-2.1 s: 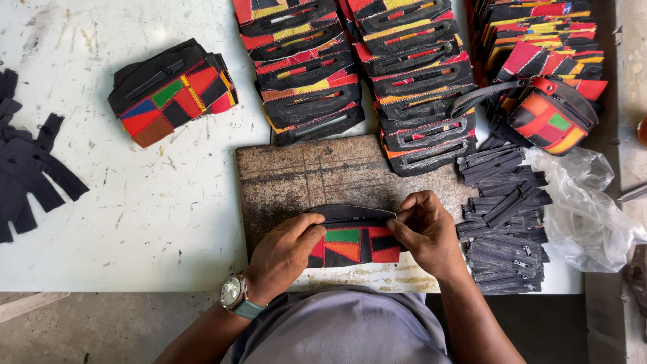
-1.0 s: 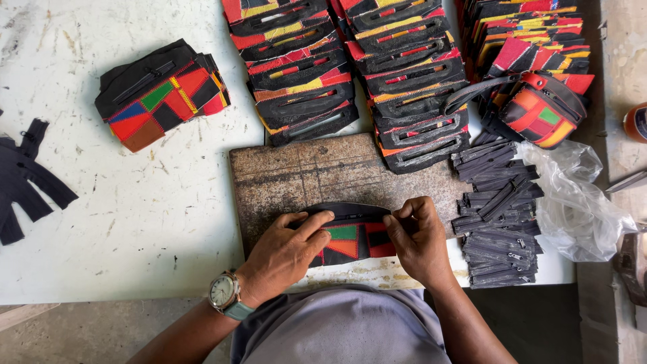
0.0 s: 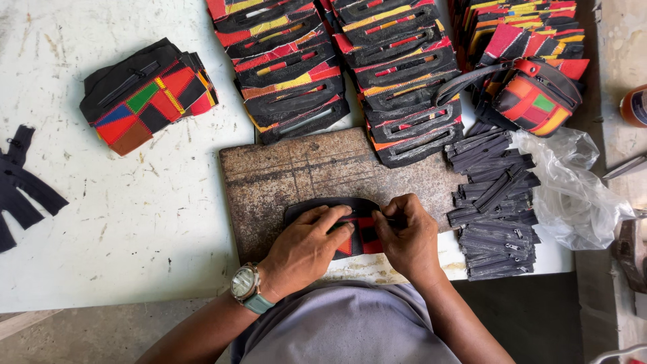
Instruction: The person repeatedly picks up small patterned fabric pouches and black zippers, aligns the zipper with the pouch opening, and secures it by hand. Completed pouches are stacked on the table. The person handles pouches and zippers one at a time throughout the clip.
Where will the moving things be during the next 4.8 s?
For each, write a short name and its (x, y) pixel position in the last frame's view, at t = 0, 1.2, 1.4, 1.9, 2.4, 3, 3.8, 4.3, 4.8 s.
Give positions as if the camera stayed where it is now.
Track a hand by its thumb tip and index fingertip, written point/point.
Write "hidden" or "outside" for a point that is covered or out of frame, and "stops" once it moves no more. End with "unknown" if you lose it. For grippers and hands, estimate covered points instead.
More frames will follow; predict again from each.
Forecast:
patchwork fabric pouch panel: (352, 231) (350, 236) (351, 241) (348, 239) (344, 242) (338, 234) (344, 227) (152, 82) (141, 95)
left hand: (337, 240)/(348, 227) (334, 242)/(357, 222) (332, 245)/(355, 223) (334, 250)/(344, 227) (327, 252)/(337, 228) (301, 250)/(309, 228) (317, 229)/(311, 208) (113, 93)/(100, 94) (258, 144)/(234, 113)
right hand: (376, 212)/(391, 214) (368, 222)/(364, 213) (367, 217)/(372, 216) (365, 226)/(365, 221) (354, 222)/(354, 222) (384, 215)/(382, 212) (382, 211)/(385, 205) (516, 182)/(558, 165) (508, 190)/(502, 184)

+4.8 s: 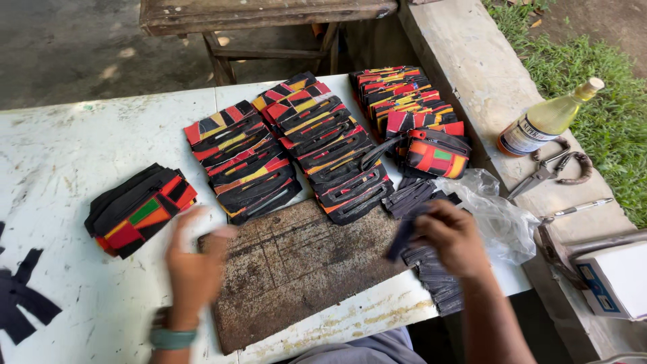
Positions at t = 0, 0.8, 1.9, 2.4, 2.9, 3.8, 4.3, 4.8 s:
short black zipper: (404, 235) (304, 266) (319, 256) (318, 251) (313, 250) (315, 246) (296, 252) (296, 252)
patchwork fabric pouch panel: (359, 202) (359, 202) (359, 202) (359, 202) (359, 202) (359, 202) (347, 205) (330, 289)
left hand: (227, 226)/(208, 210) (308, 265)/(300, 260) (312, 265)/(308, 262) (310, 257)/(305, 255) (297, 252)/(306, 248) (302, 252)/(304, 244) (262, 234)/(261, 230) (320, 298)/(309, 267)
right hand: (423, 219)/(419, 216) (311, 262)/(309, 261) (331, 263)/(328, 253) (332, 255)/(333, 248) (339, 253)/(337, 243) (343, 245)/(341, 236) (359, 205)/(357, 201) (355, 269)/(356, 264)

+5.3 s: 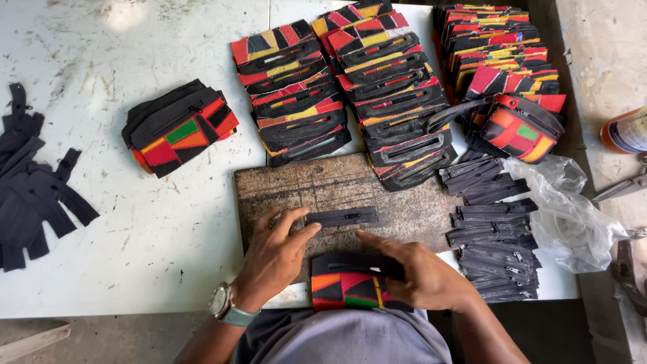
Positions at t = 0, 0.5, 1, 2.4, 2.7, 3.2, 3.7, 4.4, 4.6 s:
patchwork fabric pouch panel: (354, 282) (341, 290) (341, 292) (366, 289) (355, 266) (340, 259) (339, 256) (339, 255) (340, 245)
left hand: (303, 242)/(314, 227) (304, 236)/(319, 221) (314, 237)/(316, 222) (329, 215)/(337, 208) (327, 267)/(324, 245) (303, 241)/(300, 232) (303, 240)/(293, 234) (302, 237)/(294, 231) (299, 228)/(292, 221)
right hand: (392, 284)/(360, 231) (362, 290)/(326, 246) (376, 301)/(343, 278) (392, 289)/(376, 262) (387, 263)/(387, 249) (383, 248)/(384, 235) (382, 245)/(393, 233) (382, 244)/(390, 230) (383, 230)/(393, 213)

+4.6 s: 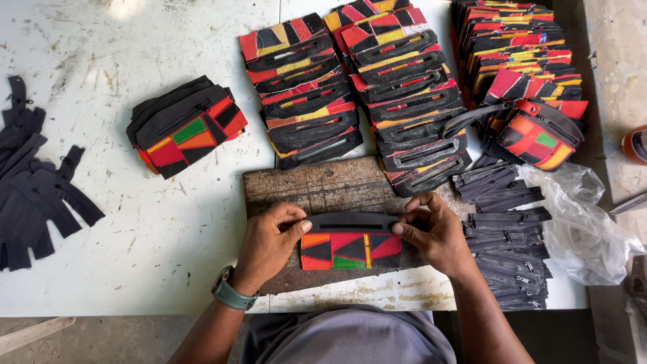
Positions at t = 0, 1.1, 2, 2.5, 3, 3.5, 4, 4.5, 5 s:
patchwork fabric pouch panel: (351, 242) (351, 239) (352, 238) (355, 238) (367, 248) (370, 243) (371, 245) (372, 246) (365, 251)
left hand: (310, 223)/(303, 215) (317, 225)/(310, 223) (315, 239)/(329, 229) (324, 251)/(342, 234) (344, 261)/(363, 235) (346, 252)/(367, 234) (347, 251)/(369, 235) (353, 248)/(376, 229) (344, 253)/(363, 231)
right hand: (396, 227)/(407, 210) (392, 227)/(402, 214) (389, 227)/(401, 220) (389, 224)/(402, 220) (391, 225)/(402, 219) (392, 221)/(406, 211) (391, 219)/(404, 218) (386, 228)/(381, 220) (382, 226)/(381, 226)

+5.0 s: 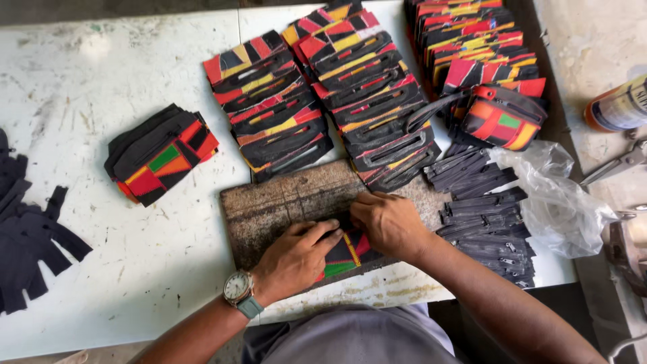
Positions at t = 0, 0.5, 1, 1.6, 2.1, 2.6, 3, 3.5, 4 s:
patchwork fabric pouch panel: (347, 247) (344, 246) (337, 253) (339, 251) (345, 247) (357, 257) (348, 258) (351, 248) (344, 263)
left hand: (326, 252)/(342, 228) (325, 254)/(336, 232) (315, 264)/(320, 238) (315, 269)/(311, 242) (315, 266)/(312, 242) (381, 218)/(369, 212) (364, 223)/(354, 216) (349, 223)/(350, 223) (355, 240)/(340, 234)
right hand: (360, 220)/(359, 220) (348, 222)/(349, 220) (344, 224)/(344, 223) (376, 216)/(372, 206) (372, 218)/(370, 198) (375, 216)/(384, 201) (372, 215)/(386, 201) (382, 205)/(394, 194) (361, 237)/(362, 230)

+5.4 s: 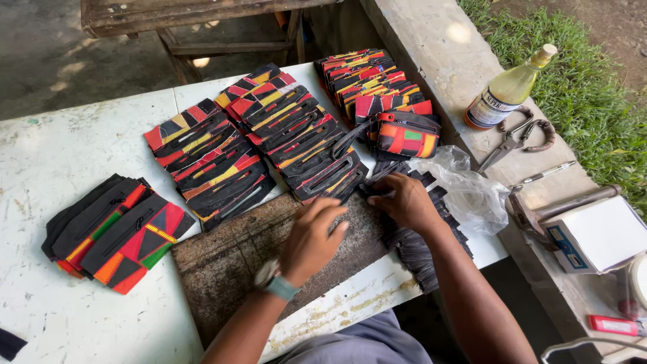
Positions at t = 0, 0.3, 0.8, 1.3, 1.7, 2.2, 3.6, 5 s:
short black zipper: hidden hidden hidden (453, 160) (321, 216) (287, 248) (292, 239) (302, 245)
left hand: (346, 224)/(343, 210) (376, 208)/(375, 196) (394, 237)/(393, 226) (401, 247)/(398, 226) (313, 217)/(314, 208) (280, 254)/(275, 237) (297, 249)/(284, 247) (288, 252)/(285, 249)
right hand: (370, 201)/(375, 185) (384, 194)/(382, 183) (407, 213)/(401, 197) (453, 155)/(451, 154) (343, 233)/(354, 180) (311, 235)/(310, 226) (300, 240)/(293, 224) (315, 245)/(312, 235)

